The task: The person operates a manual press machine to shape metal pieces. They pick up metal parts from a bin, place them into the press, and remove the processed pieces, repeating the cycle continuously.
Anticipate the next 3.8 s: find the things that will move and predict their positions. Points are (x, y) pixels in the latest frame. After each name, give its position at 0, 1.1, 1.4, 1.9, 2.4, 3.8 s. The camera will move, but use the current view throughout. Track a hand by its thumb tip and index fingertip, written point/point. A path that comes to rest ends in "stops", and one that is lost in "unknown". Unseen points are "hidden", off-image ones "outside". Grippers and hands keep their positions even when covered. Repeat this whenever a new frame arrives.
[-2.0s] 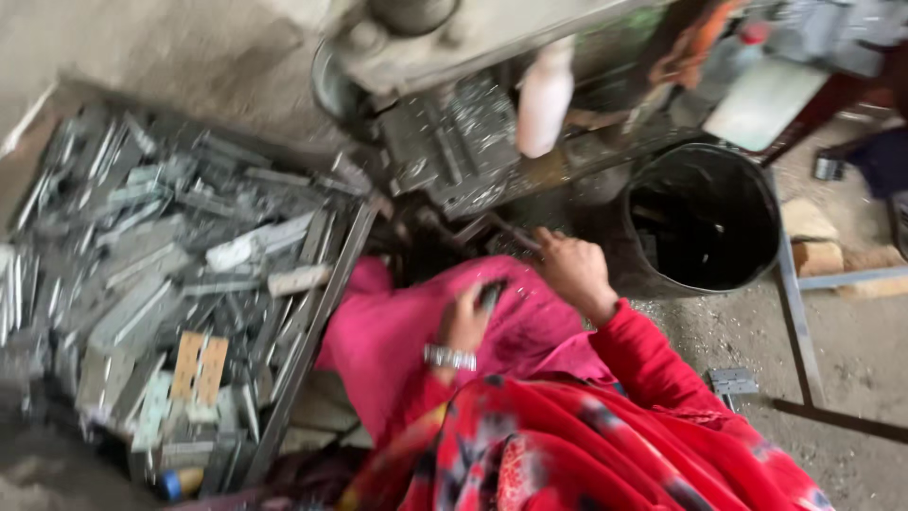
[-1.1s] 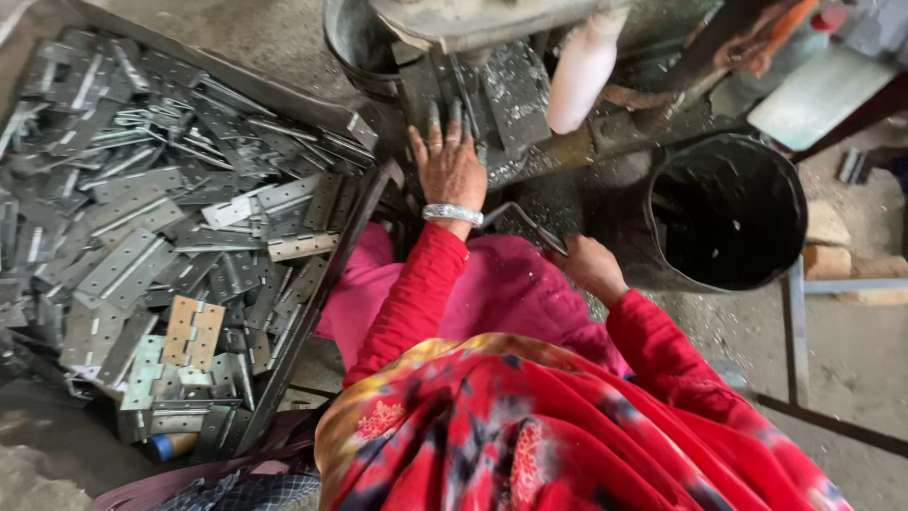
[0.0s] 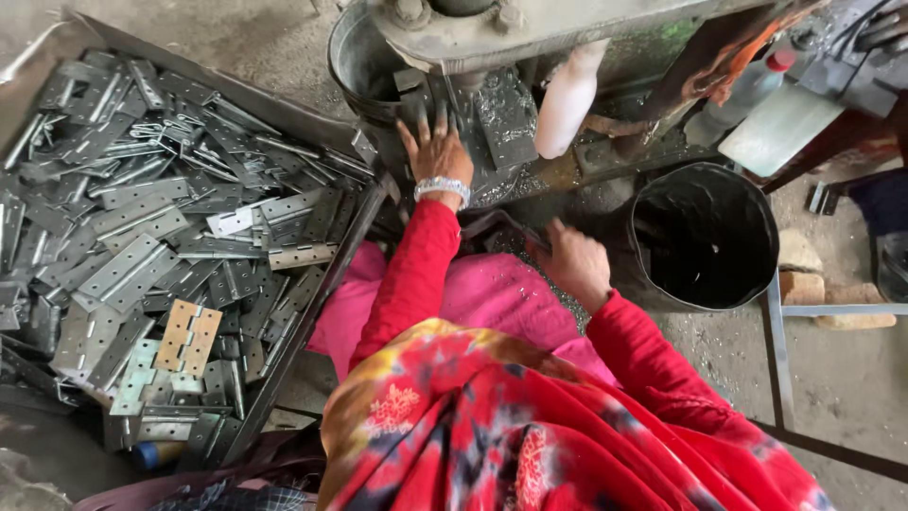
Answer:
bent metal press lever: (525, 233) (492, 212) (496, 211) (490, 217) (489, 212) (502, 243)
perforated steel hinge: (438, 108) (444, 179) (444, 134) (436, 151) hidden (433, 138)
left hand: (457, 140)/(451, 113) (437, 186)/(439, 180) (463, 166)/(454, 151) (455, 184)/(432, 155) (432, 169)/(429, 155) (454, 172)/(436, 144)
right hand: (530, 245)/(554, 238) (499, 218)/(516, 216) (498, 219)/(513, 215) (491, 223)/(509, 219) (494, 218)/(509, 218) (501, 259)/(524, 257)

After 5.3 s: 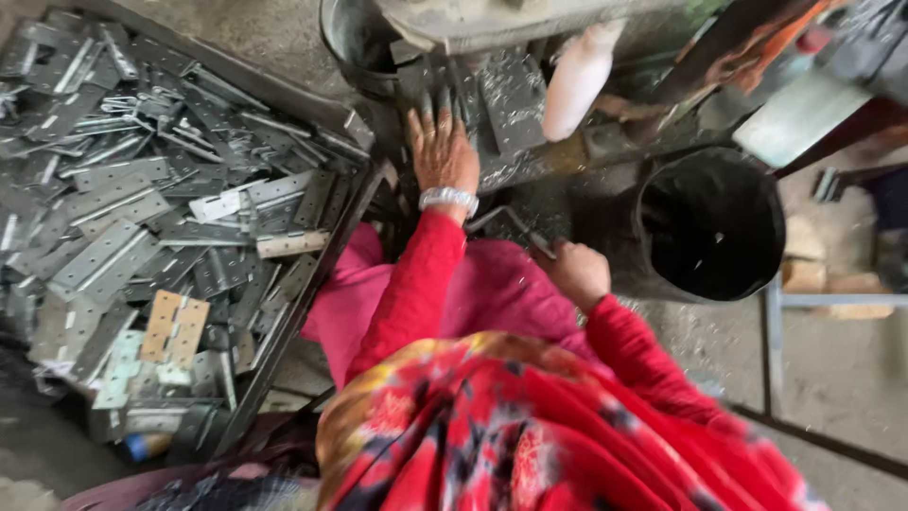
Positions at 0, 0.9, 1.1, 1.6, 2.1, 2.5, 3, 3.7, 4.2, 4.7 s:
bent metal press lever: (528, 234) (523, 233) (501, 206) (500, 207) (513, 192) (517, 203) (524, 243) (507, 245) (526, 249) (526, 249)
perforated steel hinge: hidden (310, 206) (312, 202) (317, 192) (408, 162) (460, 151) (453, 128) (455, 156) (469, 134) (469, 134)
left hand: (464, 136)/(453, 104) (442, 207)/(440, 185) (336, 198)/(308, 183) (322, 199)/(307, 189) (396, 167)/(387, 139) (478, 184)/(464, 159) (470, 153)/(449, 136) (456, 169)/(435, 155) (352, 228)/(348, 214) (328, 240)/(338, 248)
right hand: (531, 249)/(555, 261) (537, 249)/(561, 242) (521, 203)/(548, 201) (516, 197)/(540, 201) (523, 196)/(545, 198) (529, 207)/(547, 208) (535, 251)/(554, 247) (512, 265)/(524, 264) outside outside

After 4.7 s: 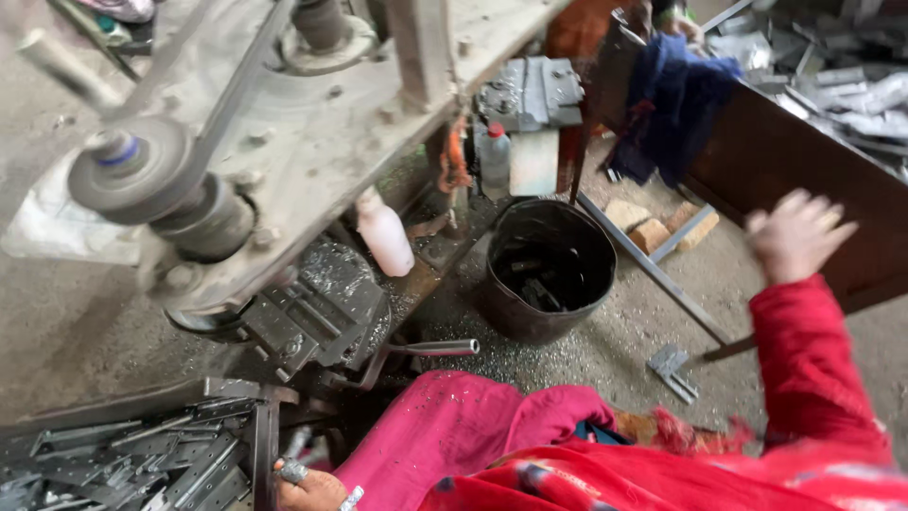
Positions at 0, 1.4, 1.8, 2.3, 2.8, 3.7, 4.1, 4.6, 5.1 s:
bent metal press lever: (433, 348) (426, 353) (426, 352) (428, 354) (427, 340) (430, 328) (437, 327) stops
perforated steel hinge: (312, 312) (312, 312) (312, 312) (312, 312) (312, 312) (303, 315) (304, 302) (307, 304) (295, 288)
left hand: (274, 458)/(292, 454) (269, 463)/(310, 462) (275, 459)/(316, 458) (285, 454)/(324, 455) (279, 440)/(306, 447) (350, 320)/(323, 307) (341, 309)/(329, 302) (343, 310)/(329, 297) (330, 298)/(317, 287)
right hand: (759, 213)/(800, 206) (446, 359)/(456, 346) (446, 359)/(458, 347) (448, 356)/(459, 345) (439, 342)/(451, 330) (450, 341)/(462, 324) (456, 337)/(469, 321) (448, 337)/(471, 324) (446, 337)/(473, 328)

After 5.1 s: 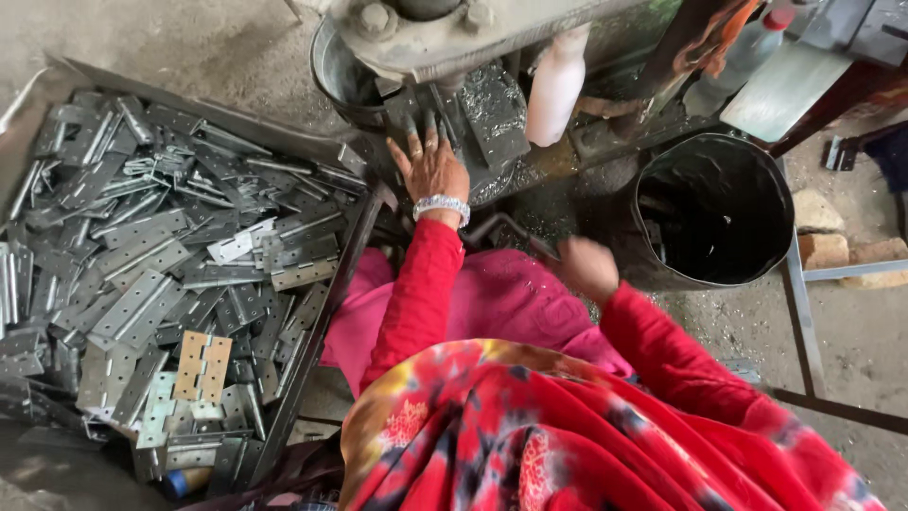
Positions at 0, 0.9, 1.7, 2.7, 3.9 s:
bent metal press lever: (531, 238) (512, 210) (514, 203) (525, 215) (533, 238)
perforated steel hinge: (434, 119) (447, 149) (453, 165) (442, 126) (422, 109)
left hand: (447, 151)/(439, 135) (445, 197)/(450, 161) (461, 197)/(454, 175) (470, 155)/(454, 153) (450, 139)/(441, 124)
right hand: (534, 246)/(562, 253) (520, 212)/(539, 200) (516, 206)/(543, 198) (534, 238)/(565, 241) (540, 253)/(564, 258)

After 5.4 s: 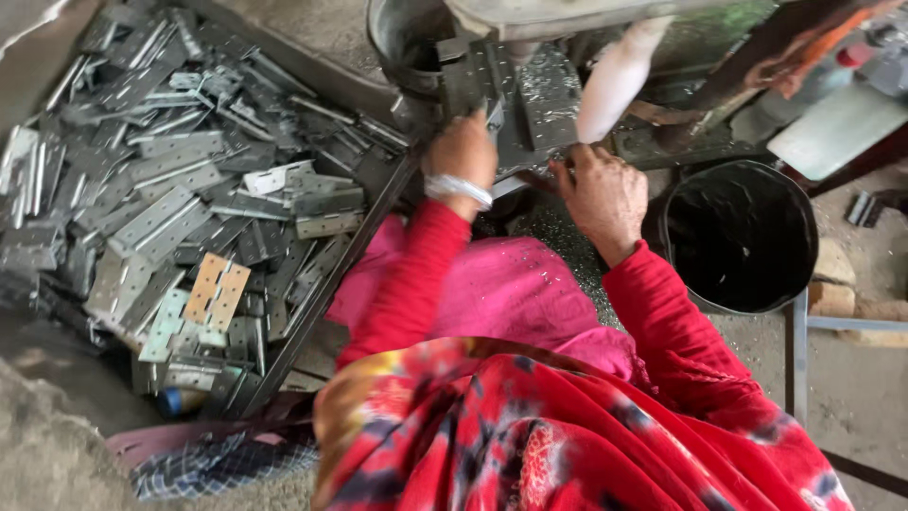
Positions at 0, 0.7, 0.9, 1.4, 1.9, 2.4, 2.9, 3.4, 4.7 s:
bent metal press lever: (536, 180) (556, 236) (552, 234) (549, 237) (555, 226) (542, 230) (547, 223) (546, 200) (545, 224)
perforated steel hinge: (485, 111) (480, 119) (480, 116) (482, 120) (481, 99) (473, 106) (477, 97) (509, 105) (485, 107)
left hand: (478, 136)/(479, 130) (509, 150)/(488, 129) (504, 155)/(489, 140) (511, 151)/(492, 133) (504, 130)/(491, 114) (492, 133)/(484, 117) (504, 134)/(489, 103) (521, 127)/(526, 107) (500, 133)/(491, 120)
right hand: (554, 163)/(577, 165) (555, 247)/(582, 250) (554, 242)/(577, 253) (553, 250)/(576, 260) (556, 240)/(583, 249) (552, 252)/(577, 257) (553, 232)/(577, 223) (548, 200)/(568, 193) (553, 241)/(580, 248)

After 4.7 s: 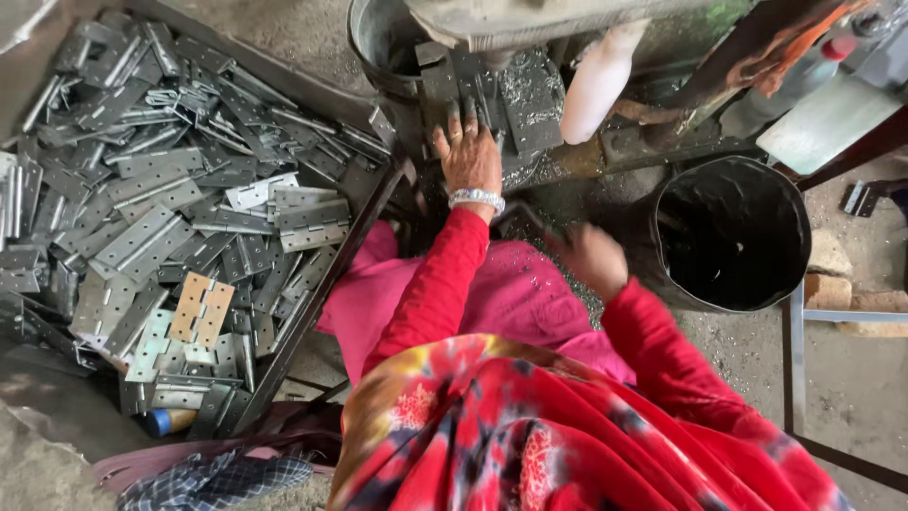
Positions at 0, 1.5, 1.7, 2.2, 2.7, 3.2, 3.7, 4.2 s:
bent metal press lever: (536, 223) (533, 216) (521, 196) (517, 191) (515, 194) (523, 182) (526, 188) (543, 233)
perforated steel hinge: (472, 106) (466, 76) (466, 76) (466, 76) (466, 76) (466, 76) (466, 76) hidden
perforated steel hinge: (309, 210) (309, 210) (299, 202) (297, 199) (293, 210) (416, 145) (472, 125) (466, 122)
left hand: (488, 133)/(479, 119) (388, 203)/(389, 193) (300, 219)/(298, 210) (303, 238)/(296, 210) (317, 238)/(298, 221) (405, 170)/(411, 147) (507, 164)/(485, 142) (494, 157)/(479, 140)
right hand: (545, 240)/(571, 246) (543, 204)/(566, 190) (529, 173)/(546, 155) (525, 173)/(544, 151) (526, 182)/(546, 160) (531, 179)/(557, 166) (530, 188)/(557, 171) (542, 250)/(566, 260)

